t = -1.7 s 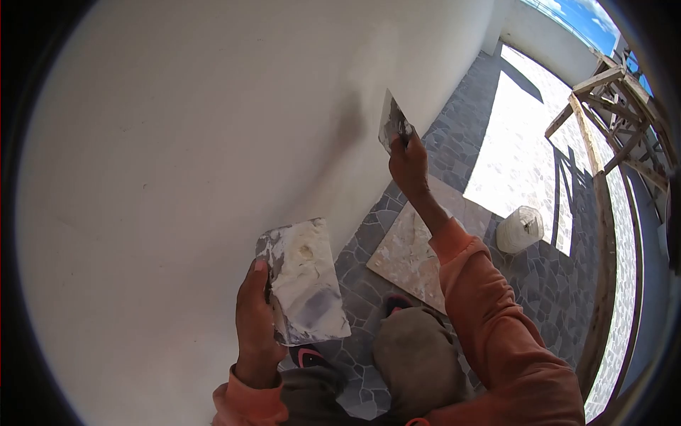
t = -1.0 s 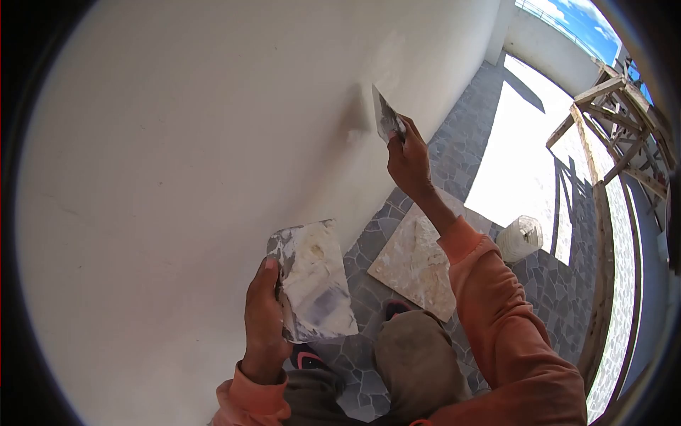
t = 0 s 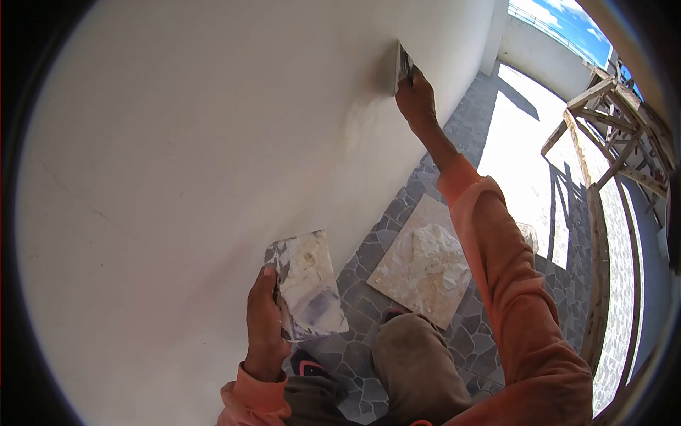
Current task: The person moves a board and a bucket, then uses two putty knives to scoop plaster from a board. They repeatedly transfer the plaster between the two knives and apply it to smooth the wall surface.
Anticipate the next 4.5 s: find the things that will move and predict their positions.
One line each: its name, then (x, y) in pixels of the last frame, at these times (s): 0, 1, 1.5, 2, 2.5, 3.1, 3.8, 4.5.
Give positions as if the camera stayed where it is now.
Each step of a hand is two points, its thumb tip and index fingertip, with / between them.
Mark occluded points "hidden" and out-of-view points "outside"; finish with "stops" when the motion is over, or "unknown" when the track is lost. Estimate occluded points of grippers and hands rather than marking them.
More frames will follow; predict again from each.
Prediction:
dark steel putty knife with plaster smears: (403, 66) (396, 64) (377, 153) (377, 118) (411, 94) (410, 56) (411, 95) (409, 70)
right hand: (403, 77)/(405, 68) (404, 83)/(400, 57) (384, 170)/(375, 138) (378, 140)/(378, 110) (411, 92)/(406, 86) (413, 72)/(412, 58) (416, 94)/(410, 93) (408, 67)/(409, 68)

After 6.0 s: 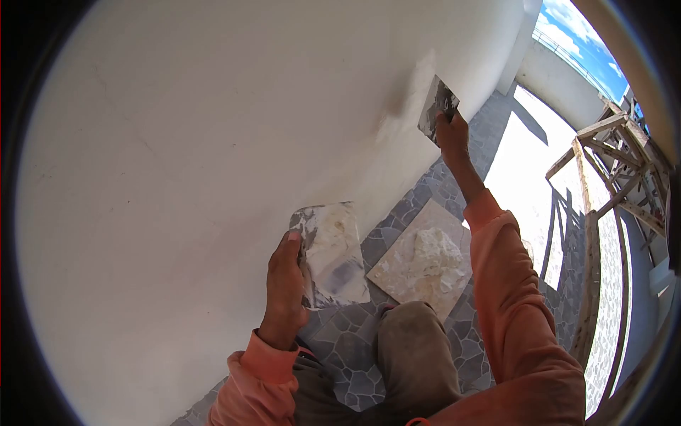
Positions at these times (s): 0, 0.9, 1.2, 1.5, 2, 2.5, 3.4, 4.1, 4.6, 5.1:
dark steel putty knife with plaster smears: (437, 110) (436, 84) (433, 92) (440, 97) (443, 96) (435, 94) (440, 91) (451, 106) (432, 88) (433, 85)
right hand: (439, 112)/(437, 108) (435, 80)/(432, 74) (436, 96)/(437, 92) (444, 95)/(441, 94) (446, 95)/(448, 88) (438, 93)/(439, 90) (442, 92)/(448, 85) (457, 101)/(458, 91) (433, 87)/(433, 86) (437, 91)/(436, 86)

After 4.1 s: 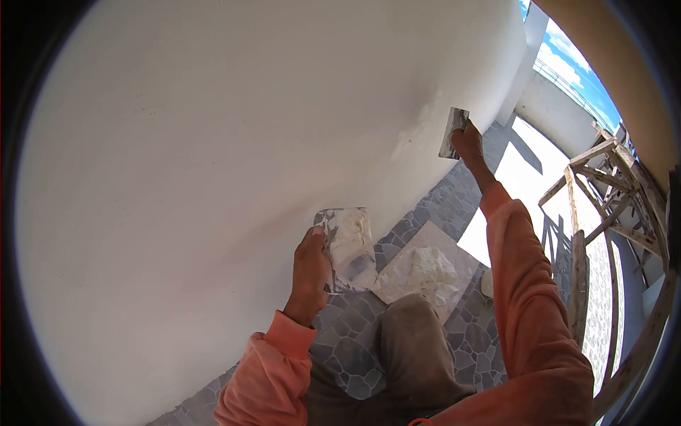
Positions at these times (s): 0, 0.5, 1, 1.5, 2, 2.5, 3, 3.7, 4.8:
dark steel putty knife with plaster smears: (453, 133) (439, 117) (440, 114) (431, 115) (406, 161) (435, 120) (447, 109) (435, 117) (439, 125)
right hand: (459, 129)/(460, 121) (439, 116)/(440, 115) (443, 120)/(442, 115) (434, 130)/(434, 109) (412, 180)/(409, 159) (439, 118)/(435, 115) (446, 115)/(446, 110) (436, 112)/(432, 114) (441, 129)/(440, 124)

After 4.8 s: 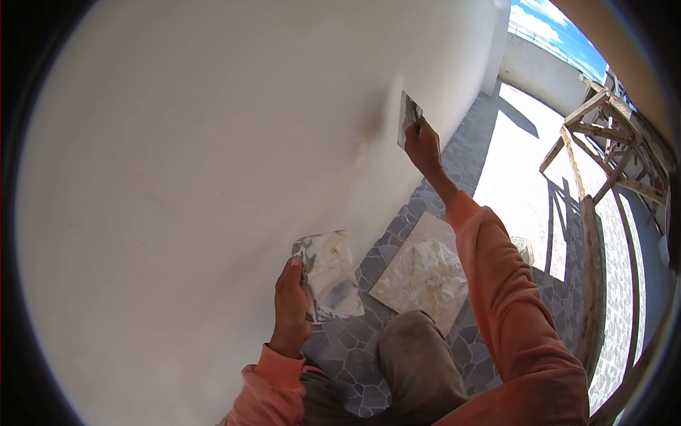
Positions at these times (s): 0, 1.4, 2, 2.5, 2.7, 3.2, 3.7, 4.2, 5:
wide steel putty knife coated in white plaster: (328, 277) (324, 279) (307, 293) (327, 276) (327, 279) (330, 278) (332, 277) (332, 277) (340, 270)
dark steel putty knife with plaster smears: (409, 118) (399, 94) (421, 129) (404, 100) (399, 99) (398, 108) (406, 120) (479, 185) (429, 147)
left hand: (297, 261)/(314, 255) (291, 268)/(308, 263) (275, 282)/(293, 280) (293, 264)/(311, 255) (295, 264)/(313, 256) (298, 263)/(316, 257) (300, 262)/(317, 256) (300, 262)/(317, 256) (307, 256)/(324, 249)
right hand: (411, 123)/(411, 116) (393, 116)/(402, 101) (417, 118)/(427, 112) (403, 114)/(406, 95) (399, 114)/(403, 91) (399, 105)/(402, 90) (408, 113)/(410, 104) (478, 175)/(481, 169) (432, 141)/(428, 138)

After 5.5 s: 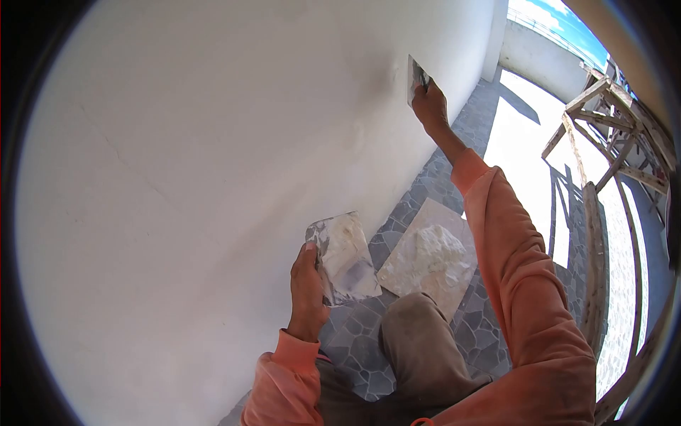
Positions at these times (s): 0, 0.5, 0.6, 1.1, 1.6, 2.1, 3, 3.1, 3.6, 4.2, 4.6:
dark steel putty knife with plaster smears: (417, 81) (391, 86) (409, 92) (402, 92) (409, 83) (413, 62) (411, 45) (403, 48) (413, 109) (418, 78) (391, 86)
right hand: (418, 82)/(419, 78) (393, 104)/(392, 85) (412, 97)/(412, 95) (403, 87)/(404, 88) (408, 78)/(407, 77) (414, 68)/(416, 61) (415, 56)/(415, 45) (408, 59)/(405, 43) (414, 105)/(411, 107) (417, 72)/(416, 74) (397, 105)/(392, 77)

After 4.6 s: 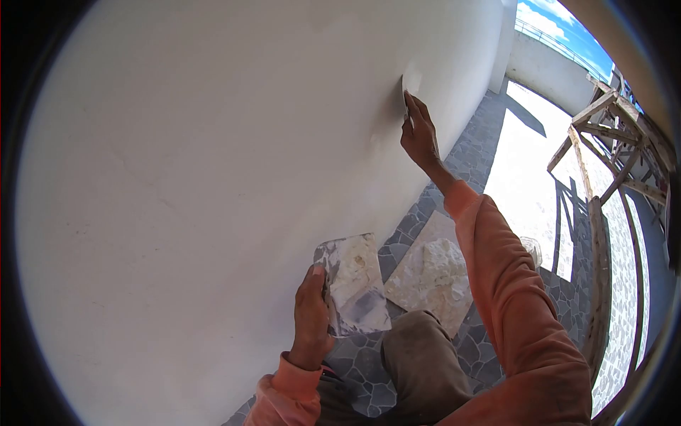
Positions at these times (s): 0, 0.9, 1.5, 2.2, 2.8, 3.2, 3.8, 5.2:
wide steel putty knife coated in white plaster: (352, 285) (349, 286) (357, 277) (345, 283) (346, 291) (344, 294) (335, 288) (350, 290)
dark steel putty knife with plaster smears: (405, 99) (408, 93) (405, 176) (393, 299) (385, 302) (386, 304) (439, 225) (404, 286)
left hand: (318, 269)/(338, 261) (315, 271)/(334, 262) (325, 263)/(342, 255) (316, 269)/(336, 260) (320, 270)/(342, 266) (320, 271)/(338, 266) (304, 273)/(325, 264) (312, 277)/(336, 263)
right hand: (411, 119)/(407, 90) (416, 116)/(412, 83) (413, 194)/(408, 173) (412, 299)/(387, 294) (402, 308)/(378, 305) (420, 304)/(386, 307) (446, 233)/(439, 226) (420, 284)/(391, 281)

